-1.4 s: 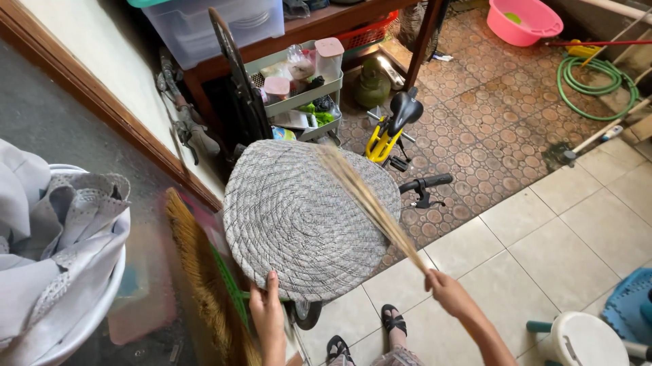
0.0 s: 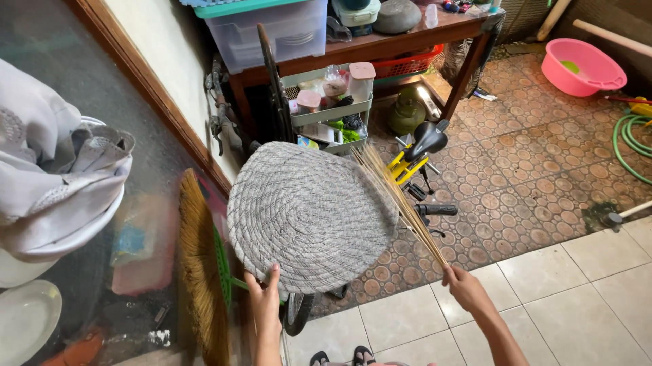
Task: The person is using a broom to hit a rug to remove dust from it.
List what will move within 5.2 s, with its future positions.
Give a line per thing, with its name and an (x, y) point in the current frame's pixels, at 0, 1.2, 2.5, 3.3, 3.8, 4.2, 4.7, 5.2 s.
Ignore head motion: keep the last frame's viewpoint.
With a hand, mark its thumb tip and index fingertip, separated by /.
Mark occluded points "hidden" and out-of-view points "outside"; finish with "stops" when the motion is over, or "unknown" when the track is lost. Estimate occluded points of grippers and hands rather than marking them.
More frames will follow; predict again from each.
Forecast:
stick broom with yellow handle: (410, 216) (403, 217) (384, 217) (400, 192) (410, 210) (347, 209) (375, 189) (401, 202)
left hand: (276, 265)/(256, 258) (279, 261)/(264, 260) (271, 257)/(273, 264) (270, 257)/(263, 254) (270, 257)/(266, 259) (266, 254)/(259, 248) (268, 252)/(271, 260) (270, 256)/(270, 269)
right hand: (445, 267)/(444, 285) (439, 265)/(438, 284) (415, 262)/(414, 278) (436, 234)/(438, 253) (443, 251)/(445, 269) (391, 243)/(391, 257) (400, 239)/(399, 255) (419, 253)/(418, 273)

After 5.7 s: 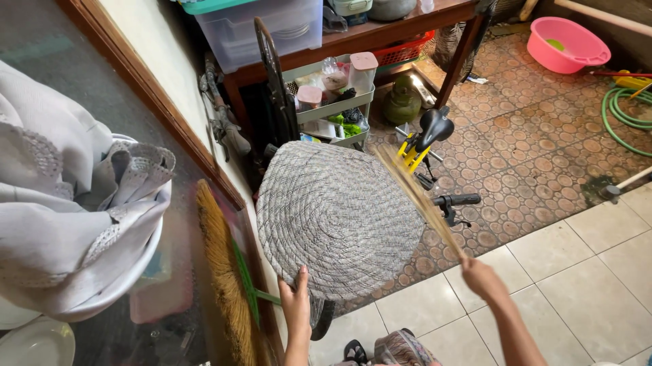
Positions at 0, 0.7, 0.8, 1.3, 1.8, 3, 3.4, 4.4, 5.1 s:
gray braided oval rug: (337, 219) (340, 221) (341, 220) (340, 218) (337, 219) (335, 216) (333, 216) (342, 225) (325, 225)
stick broom with yellow handle: (428, 211) (444, 212) (449, 194) (412, 211) (388, 216) (376, 214) (403, 193) (440, 205) (413, 195)
left hand: (303, 269)/(297, 271) (305, 269)/(300, 272) (305, 268)/(304, 277) (305, 267)/(304, 276) (304, 267)/(303, 270) (298, 264)/(298, 273) (302, 268)/(288, 265) (314, 279)/(284, 272) (280, 281)/(264, 277)
right hand: (460, 257)/(460, 266) (476, 254)/(476, 262) (477, 244)/(476, 254) (443, 254)/(443, 266) (430, 266)/(429, 274) (427, 257)/(430, 269) (448, 242)/(445, 253) (487, 242)/(487, 256) (450, 233)/(453, 249)

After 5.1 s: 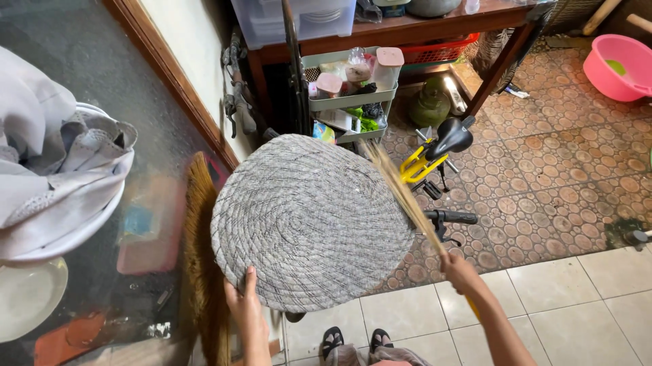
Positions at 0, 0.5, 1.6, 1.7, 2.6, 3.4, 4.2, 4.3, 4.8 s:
stick broom with yellow handle: (411, 205) (364, 211) (378, 218) (362, 222) (418, 223) (411, 206) (348, 226) (359, 222) (350, 214)
left hand: (252, 269)/(240, 262) (252, 255)/(232, 251) (255, 250)/(234, 243) (256, 251)/(233, 244) (257, 253)/(245, 241) (259, 253)/(246, 241) (263, 252)/(251, 240) stops
right hand: (440, 251)/(441, 268) (397, 264)/(398, 274) (400, 274)/(398, 287) (398, 279)/(398, 290) (433, 276)/(433, 294) (427, 269)/(422, 286) (388, 278)/(386, 290) (396, 279)/(396, 290) (390, 275)/(388, 289)

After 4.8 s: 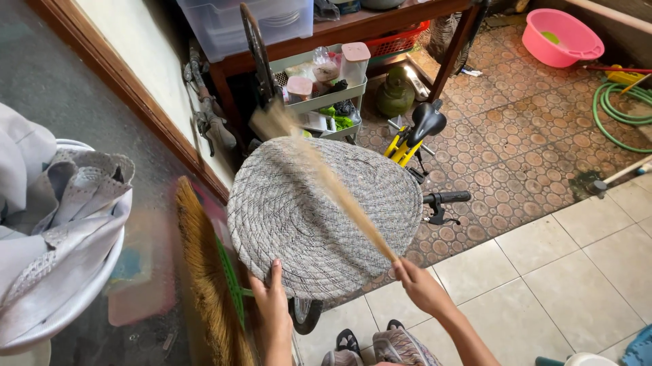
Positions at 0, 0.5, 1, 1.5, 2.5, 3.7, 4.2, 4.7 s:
stick broom with yellow handle: (351, 208) (422, 189) (416, 209) (357, 220) (429, 201) (412, 205) (371, 216) (382, 199)
right hand: (402, 260)/(402, 274) (435, 248)/(431, 267) (440, 256)/(443, 273) (402, 270)/(405, 265) (453, 251)/(452, 268) (446, 255)/(445, 268) (413, 265)/(413, 278) (414, 257)/(410, 270)

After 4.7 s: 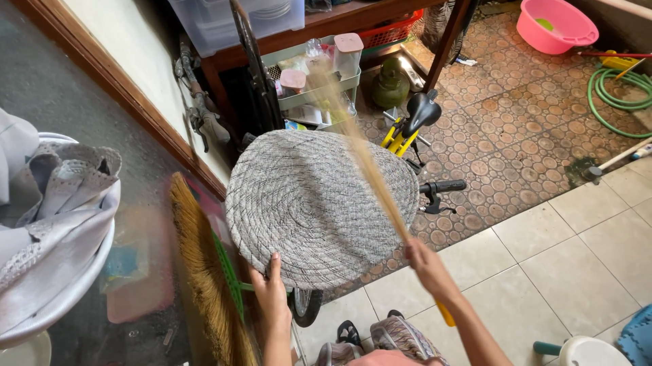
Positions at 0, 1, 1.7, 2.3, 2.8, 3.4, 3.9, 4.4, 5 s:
gray braided oval rug: (319, 208) (319, 208) (320, 208) (321, 207) (321, 210) (324, 204) (329, 203) (333, 206) (333, 211)
stick broom with yellow handle: (379, 188) (398, 200) (403, 198) (388, 202) (358, 211) (354, 198) (399, 173) (434, 177) (446, 179)
left hand: (276, 256)/(259, 250) (278, 258)/(264, 254) (278, 256)/(257, 259) (279, 256)/(271, 254) (281, 256)/(263, 252) (291, 253)/(285, 250) (296, 255)/(282, 249) (296, 258)/(276, 255) (297, 272)/(280, 267)
right hand: (413, 244)/(410, 258) (435, 247)/(436, 260) (439, 245)/(439, 258) (426, 249)/(426, 264) (406, 254)/(404, 263) (407, 237)/(406, 249) (440, 217)/(438, 232) (469, 222)/(467, 237) (482, 219)/(481, 237)

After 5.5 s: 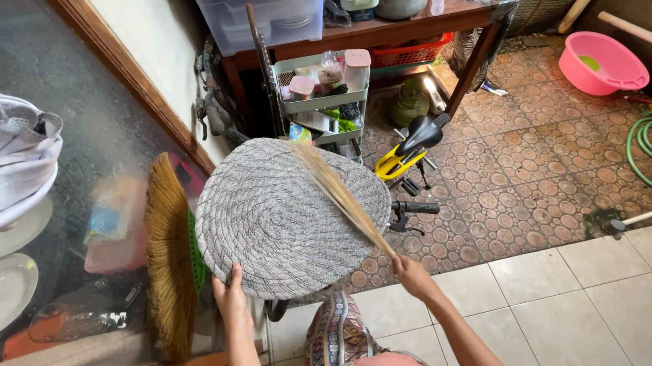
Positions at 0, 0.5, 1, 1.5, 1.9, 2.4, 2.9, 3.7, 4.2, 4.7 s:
gray braided oval rug: (290, 218) (290, 216) (290, 211) (286, 214) (297, 210) (317, 214) (325, 215) (300, 209) (329, 220) (331, 218)
stick broom with yellow handle: (354, 211) (354, 203) (383, 193) (365, 208) (317, 205) (366, 194) (345, 219) (392, 169) (379, 207) (351, 218)
left hand: (238, 265)/(226, 258) (235, 259)/(224, 253) (236, 255)/(227, 253) (234, 255)/(228, 250) (257, 251)/(255, 248) (302, 264)/(297, 274) (256, 234)/(254, 235) (251, 209)/(249, 206) (290, 266)/(288, 270) (292, 255)/(290, 249)
right hand: (395, 256)/(396, 269) (390, 253)/(388, 269) (404, 241)/(403, 260) (388, 253)/(386, 265) (360, 250)/(359, 267) (395, 246)/(395, 265) (382, 261)/(385, 275) (415, 222)/(413, 243) (408, 250)/(408, 264) (394, 263)/(396, 267)

